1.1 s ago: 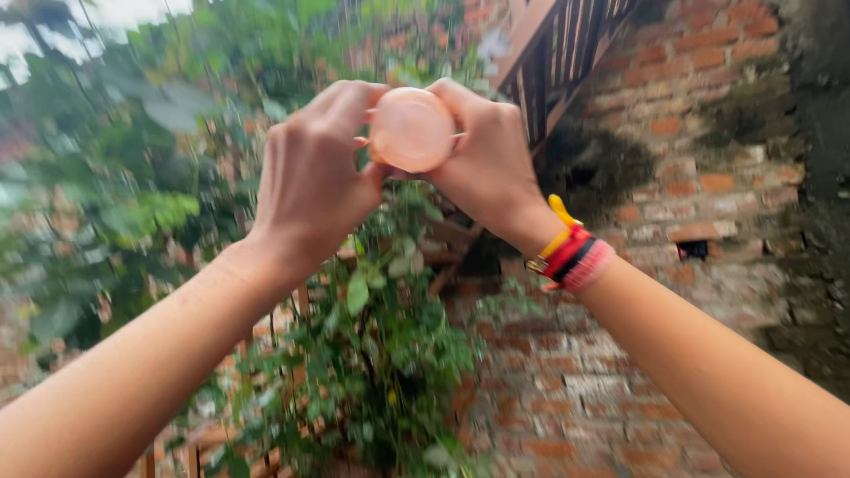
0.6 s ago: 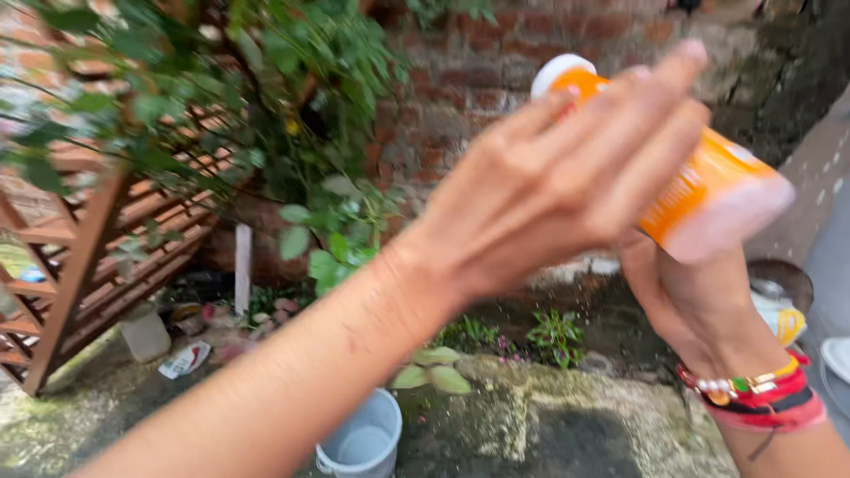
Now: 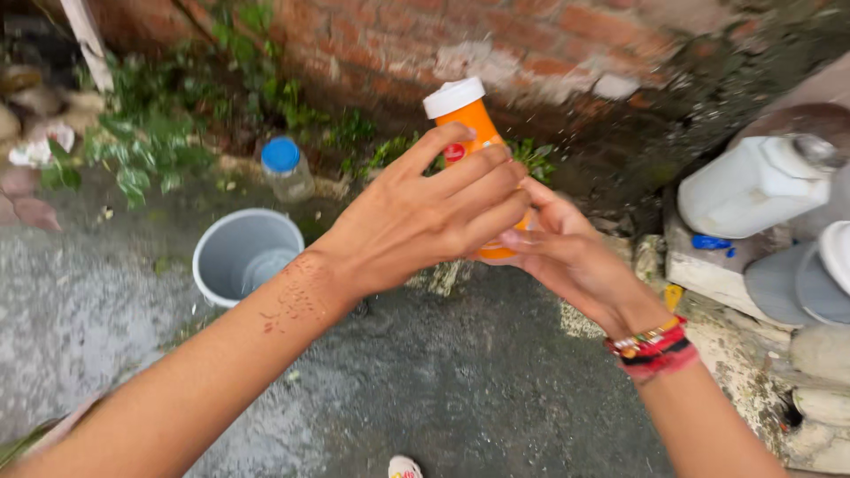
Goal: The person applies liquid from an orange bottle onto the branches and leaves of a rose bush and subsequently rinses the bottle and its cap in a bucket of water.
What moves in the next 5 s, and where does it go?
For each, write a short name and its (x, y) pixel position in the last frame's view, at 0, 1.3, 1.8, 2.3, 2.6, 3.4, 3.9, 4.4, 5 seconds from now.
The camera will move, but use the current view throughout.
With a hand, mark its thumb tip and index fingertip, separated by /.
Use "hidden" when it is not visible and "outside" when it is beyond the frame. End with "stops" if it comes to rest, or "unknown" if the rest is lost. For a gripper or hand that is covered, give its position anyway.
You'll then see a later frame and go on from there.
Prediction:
orange plastic bottle: (481, 183) (345, 247) (309, 238) (273, 241) (263, 246) (266, 246) (279, 258) stops
white bottle cap: (454, 97) (314, 225) (273, 238) (247, 246) (242, 245) (238, 261) (233, 261) stops
left hand: (478, 214)/(509, 191) (286, 190)/(314, 210) (261, 220)/(273, 222) (248, 233)/(245, 248) (247, 239)/(242, 238) (232, 253)/(239, 269) (218, 255)/(230, 266) stops
right hand: (508, 232)/(487, 175) (345, 252)/(326, 248) (307, 251)/(299, 229) (274, 255)/(264, 235) (268, 260)/(260, 241) (277, 256)/(259, 242) (294, 257)/(276, 252) (297, 263)/(282, 253) (294, 267)/(278, 256)

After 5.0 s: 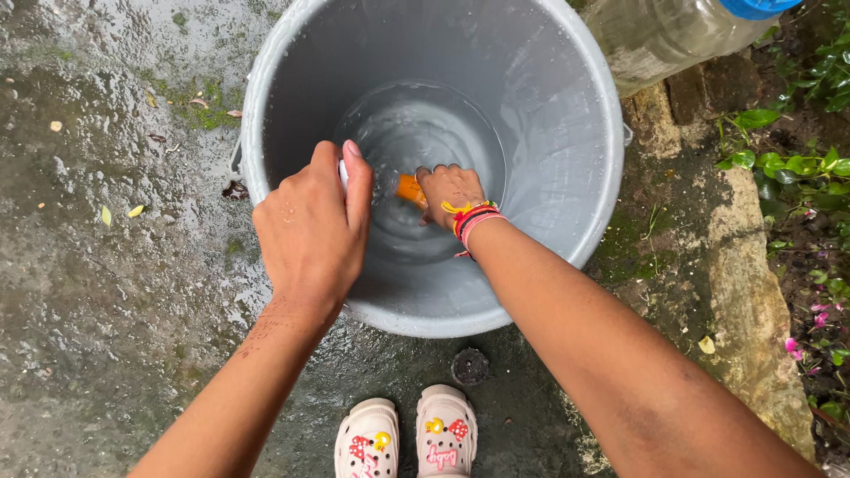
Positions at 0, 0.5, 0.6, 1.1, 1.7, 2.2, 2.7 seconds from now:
orange plastic bottle: (414, 190) (414, 193) (411, 189) (417, 204) (467, 307) (558, 446) outside
white bottle cap: (343, 173) (345, 170) (351, 170) (378, 170) (436, 289) hidden (610, 345)
left hand: (356, 148)/(336, 186) (359, 145)/(338, 185) (363, 146)/(341, 183) (403, 158)/(365, 157) (470, 302)/(445, 248) unknown
right hand: (423, 225)/(428, 182) (418, 226)/(428, 182) (412, 224)/(422, 181) (397, 238)/(413, 176) (429, 329)/(478, 224) outside/(612, 261) outside/(615, 406)

